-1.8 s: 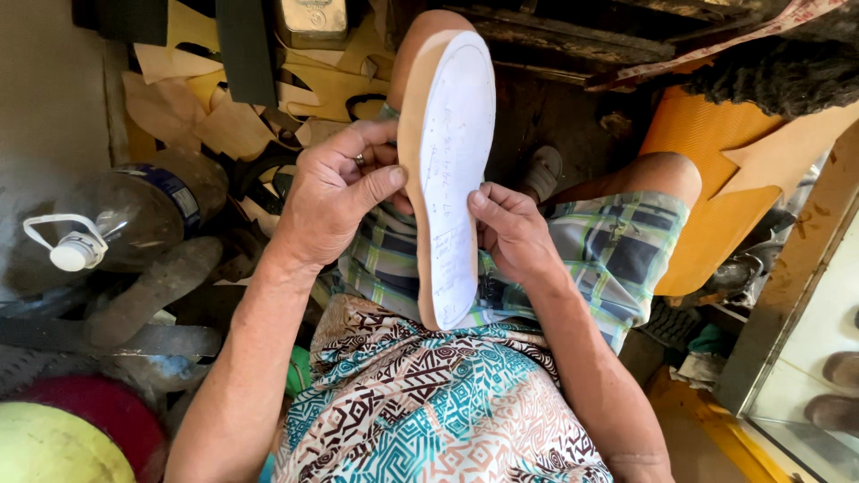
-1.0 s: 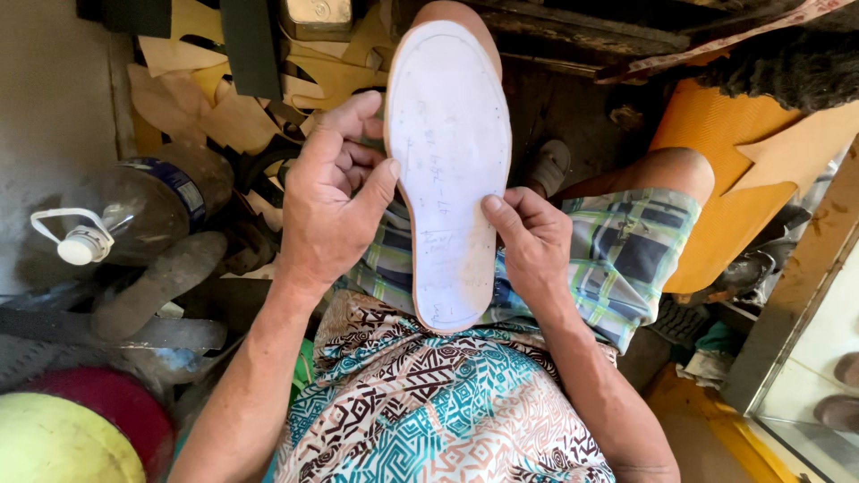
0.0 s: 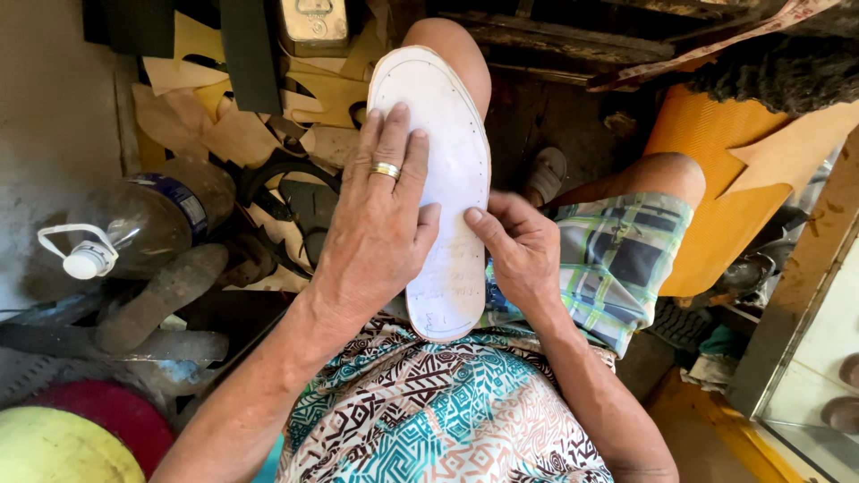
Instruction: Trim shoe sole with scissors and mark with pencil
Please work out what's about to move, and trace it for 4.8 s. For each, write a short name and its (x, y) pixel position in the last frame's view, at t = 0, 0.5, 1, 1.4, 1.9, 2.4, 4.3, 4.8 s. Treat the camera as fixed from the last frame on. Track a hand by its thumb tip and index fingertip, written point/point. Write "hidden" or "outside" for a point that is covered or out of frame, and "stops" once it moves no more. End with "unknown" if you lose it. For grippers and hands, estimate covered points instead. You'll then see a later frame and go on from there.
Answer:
white paper sole template: (440, 195) (438, 191) (433, 187) (433, 187) (439, 202) (526, 68) outside outside
tan leather insole: (409, 51) (410, 50) (379, 59) (395, 218) (390, 195) (425, 189) stops
left hand: (431, 202)/(420, 133) (427, 202)/(417, 135) (413, 203)/(397, 127) (379, 162)/(340, 95) (393, 138)/(402, 129) (377, 128)/(386, 126) (378, 135)/(385, 137) (385, 122)/(391, 119)
right hand: (473, 213)/(477, 201) (460, 216)/(486, 159) (461, 212)/(491, 152) (474, 208)/(498, 156) (473, 226)/(493, 196) (543, 159)/(575, 122) unknown

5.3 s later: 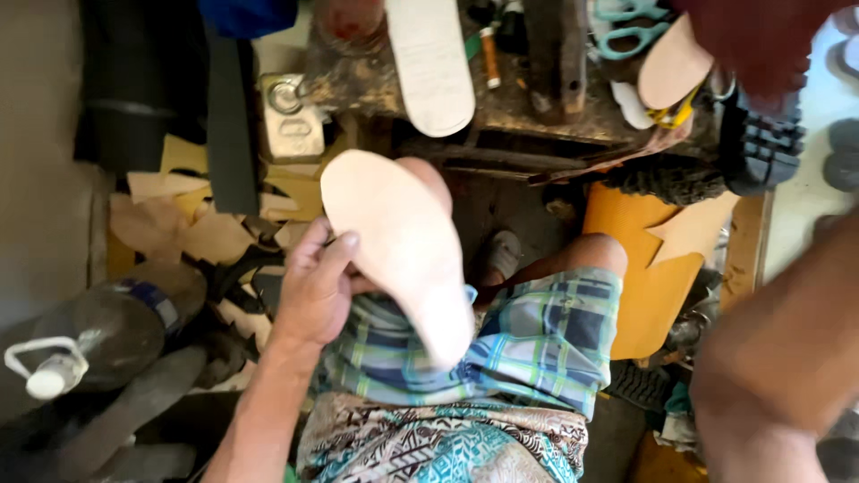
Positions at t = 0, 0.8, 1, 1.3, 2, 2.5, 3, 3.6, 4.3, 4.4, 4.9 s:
tan leather insole: (403, 252) (464, 245) (467, 240) (475, 233) (475, 248) (473, 236) (458, 232) (571, 279) stops
red-brown woven leather sandal upper: (758, 47) (552, 292) (544, 290) (540, 286) (541, 276) (534, 282) (513, 279) (502, 274) (505, 270) (502, 271) (517, 273)
yellow pencil: hidden hidden hidden (617, 377) (643, 341) (658, 319) (645, 315) (641, 361) hidden hidden hidden
left hand: (354, 236)/(355, 224) (471, 299)/(480, 275) (445, 306)/(447, 281) (436, 283)/(435, 241) (440, 270)/(455, 239) (436, 276)/(448, 248) (418, 274)/(443, 237) (408, 254)/(436, 216) (414, 241)/(426, 212) (410, 244)/(427, 211) (435, 260)/(447, 211)
right hand: outside (625, 344)/(626, 360) (607, 342)/(605, 358) (583, 358)/(588, 345) (633, 327)/(653, 300) (608, 354)/(628, 321) (606, 361)/(628, 322) (606, 368)/(630, 329) (604, 358)/(633, 331) (606, 360)/(632, 332) (602, 352)/(622, 323)

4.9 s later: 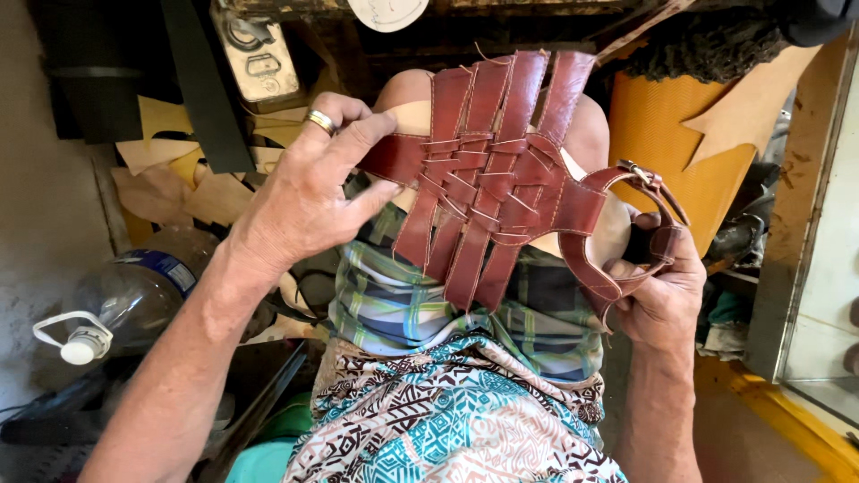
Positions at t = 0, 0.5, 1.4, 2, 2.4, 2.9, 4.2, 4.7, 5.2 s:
tan leather insole: (570, 181) (552, 166) (578, 153) (583, 154) (585, 152) (416, 144) (394, 152) (453, 319) (421, 294)
red-brown woven leather sandal upper: (499, 185) (470, 168) (494, 173) (479, 169) (477, 170) (499, 191) (481, 200) (466, 227) (441, 213)
yellow pencil: hidden hidden hidden hidden hidden hidden hidden (560, 273) (525, 285)
left hand: (393, 182)/(391, 117) (363, 151)/(346, 99) (389, 181)/(387, 127) (391, 182)/(385, 129) (394, 183)/(387, 132) (391, 203)/(384, 144) (380, 99)/(386, 84) (375, 94)/(364, 89) (379, 86)/(373, 80)
right hand: (613, 265)/(638, 230) (598, 265)/(630, 226) (645, 245)/(678, 229) (646, 250)/(680, 221) (654, 250)/(685, 218) (640, 283)/(672, 243) (565, 261)/(562, 233) (523, 313)/(529, 285) (471, 310)/(478, 273)

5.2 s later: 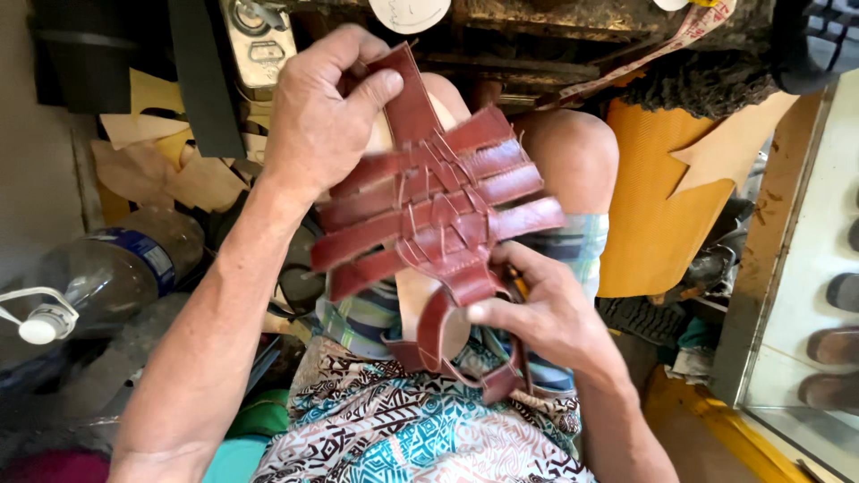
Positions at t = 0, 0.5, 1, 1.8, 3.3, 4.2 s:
tan leather insole: (419, 288) (419, 283) (418, 280) (418, 281) (405, 230) (407, 262)
red-brown woven leather sandal upper: (440, 212) (441, 201) (419, 200) (435, 210) outside outside
yellow pencil: (521, 288) hidden hidden (533, 133) hidden hidden
left hand: (396, 77)/(393, 70) (387, 70)/(383, 64) (384, 65)/(380, 51) (413, 70)/(411, 63) (376, 188)/(358, 183) (392, 291)/(419, 245)
right hand: (466, 308)/(474, 273) (493, 280)/(473, 266) (470, 251)/(471, 273) (478, 132)/(491, 128) outside outside

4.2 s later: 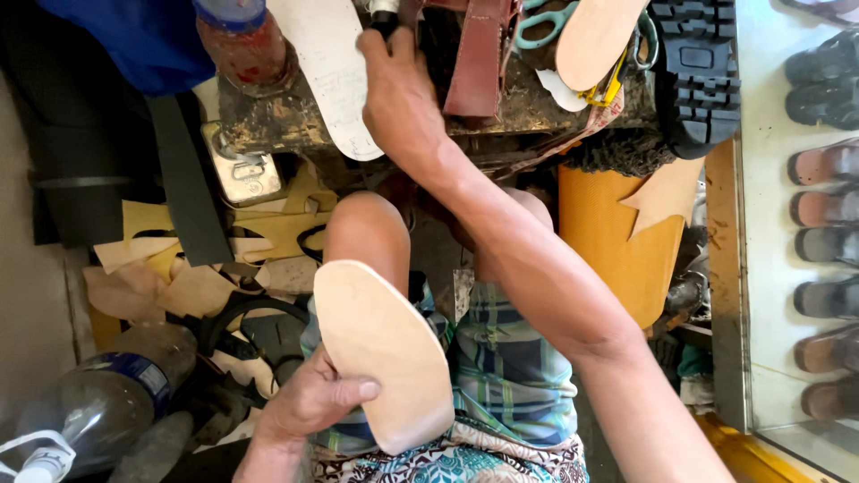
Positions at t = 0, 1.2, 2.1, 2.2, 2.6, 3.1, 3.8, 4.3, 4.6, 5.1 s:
tan leather insole: (387, 356) (401, 326) (356, 300) (357, 304) (358, 311) (351, 304) (361, 319) (363, 316) (353, 362) (390, 370)
tan leather insole: (597, 38) (585, 49) (405, 256) (408, 256) (407, 261) (412, 260) (417, 261) (470, 238) (407, 323) (439, 334)
left hand: (375, 386)/(396, 337) (408, 362)/(415, 323) (406, 318)/(403, 264) (418, 322)/(408, 270) (419, 305)/(413, 287) (387, 289)/(397, 294) (344, 297)/(372, 319) (363, 327)/(373, 313) (389, 341)/(399, 327) (446, 378)/(448, 364)
right hand: (402, 92)/(365, 56) (562, 10)/outside (421, 378)/(462, 297) (430, 376)/(486, 281) (468, 334)/(472, 304) (489, 312)/(481, 306) (489, 320)/(485, 301) (514, 317)/(515, 300) (467, 380)/(466, 362) (462, 394)/(459, 377)

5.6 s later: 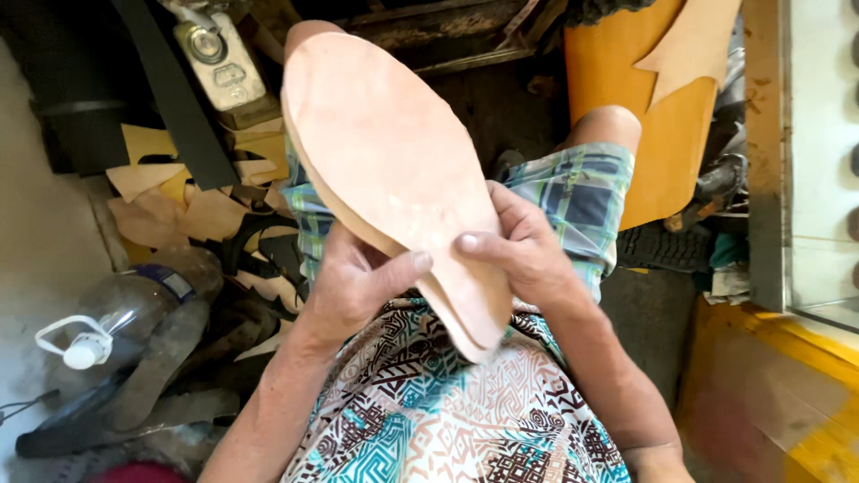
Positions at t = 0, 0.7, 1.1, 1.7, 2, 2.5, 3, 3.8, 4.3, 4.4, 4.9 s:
tan leather insole: (362, 228) (357, 267) (383, 239) (385, 226) (359, 148) (372, 139) (362, 140) (496, 180) (522, 158) (510, 162) (490, 165)
tan leather insole: (405, 188) (372, 215) (485, 177) (509, 182) (455, 193) (453, 188) (442, 198) (372, 183) (370, 182) (374, 184) (378, 184)
left hand: (426, 261)/(417, 191) (421, 285)/(396, 173) (375, 258)/(360, 195) (368, 220)/(350, 171) (382, 186)/(335, 133) (432, 216)/(423, 200) (400, 193)/(415, 220) (350, 193)/(309, 131) (342, 188)/(304, 133) (344, 190)/(308, 132) (348, 192)/(315, 134)
right hand: (453, 237)/(451, 199) (435, 340)/(434, 203) (499, 236)/(470, 224) (506, 241)/(491, 235) (476, 266)/(473, 265) (468, 259)/(455, 246) (458, 251)/(466, 267) (509, 245)/(571, 136) (516, 236)/(544, 147) (511, 239)/(537, 149) (497, 242)/(520, 155)

